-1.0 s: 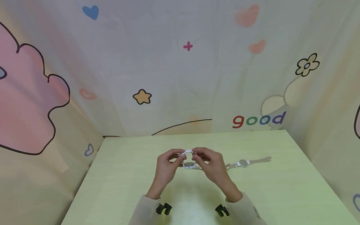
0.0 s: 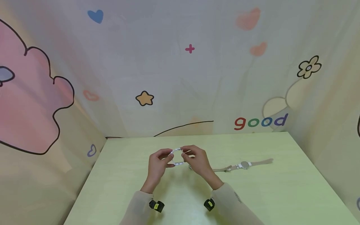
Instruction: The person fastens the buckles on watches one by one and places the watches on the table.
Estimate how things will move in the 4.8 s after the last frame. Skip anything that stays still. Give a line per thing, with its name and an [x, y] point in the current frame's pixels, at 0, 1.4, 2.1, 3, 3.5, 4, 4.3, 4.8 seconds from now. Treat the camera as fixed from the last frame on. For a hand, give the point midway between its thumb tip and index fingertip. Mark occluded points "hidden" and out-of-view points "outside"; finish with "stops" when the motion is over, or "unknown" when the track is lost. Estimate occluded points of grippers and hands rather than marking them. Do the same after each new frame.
white watch with rectangular face: [179, 158] [166, 164] [164, 165] [160, 163] stops
left hand: [176, 150] [165, 156] [162, 157] [177, 151] [186, 152] [193, 157] [193, 160] [192, 163]
right hand: [183, 149] [172, 155] [172, 155] [191, 151] [205, 152] [213, 156] [215, 159] [220, 164]

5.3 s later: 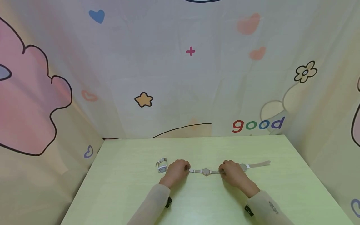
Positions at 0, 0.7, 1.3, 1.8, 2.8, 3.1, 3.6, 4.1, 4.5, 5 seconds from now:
white watch with round gold face: [206, 172] [205, 172] [204, 163] [205, 160] [207, 162] [205, 162] [205, 163] stops
left hand: [191, 166] [190, 164] [189, 154] [188, 148] [191, 146] [192, 147] [195, 150] [195, 151] [194, 150] [197, 153]
right hand: [220, 169] [219, 166] [216, 157] [215, 153] [206, 152] [203, 154] [202, 155] stops

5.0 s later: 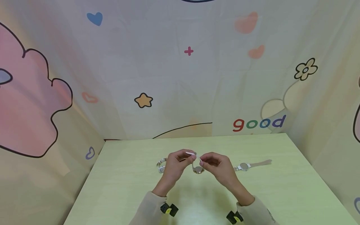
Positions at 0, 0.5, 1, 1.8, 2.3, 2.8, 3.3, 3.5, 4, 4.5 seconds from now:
left hand: [196, 153] [196, 152] [198, 153] [198, 154] [198, 154] [199, 156] [200, 158] stops

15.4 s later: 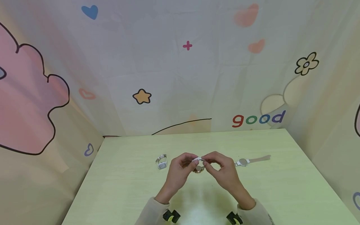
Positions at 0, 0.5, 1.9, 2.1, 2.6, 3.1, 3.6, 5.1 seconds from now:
white watch with round gold face: [199, 164] [198, 165] [193, 159] [193, 158] [192, 160] stops
left hand: [199, 157] [197, 158] [191, 153] [191, 152] [189, 154] [189, 156] [189, 156] [193, 151]
right hand: [203, 158] [204, 158] [198, 152] [197, 151] [196, 154] [196, 155] [196, 155] [208, 152]

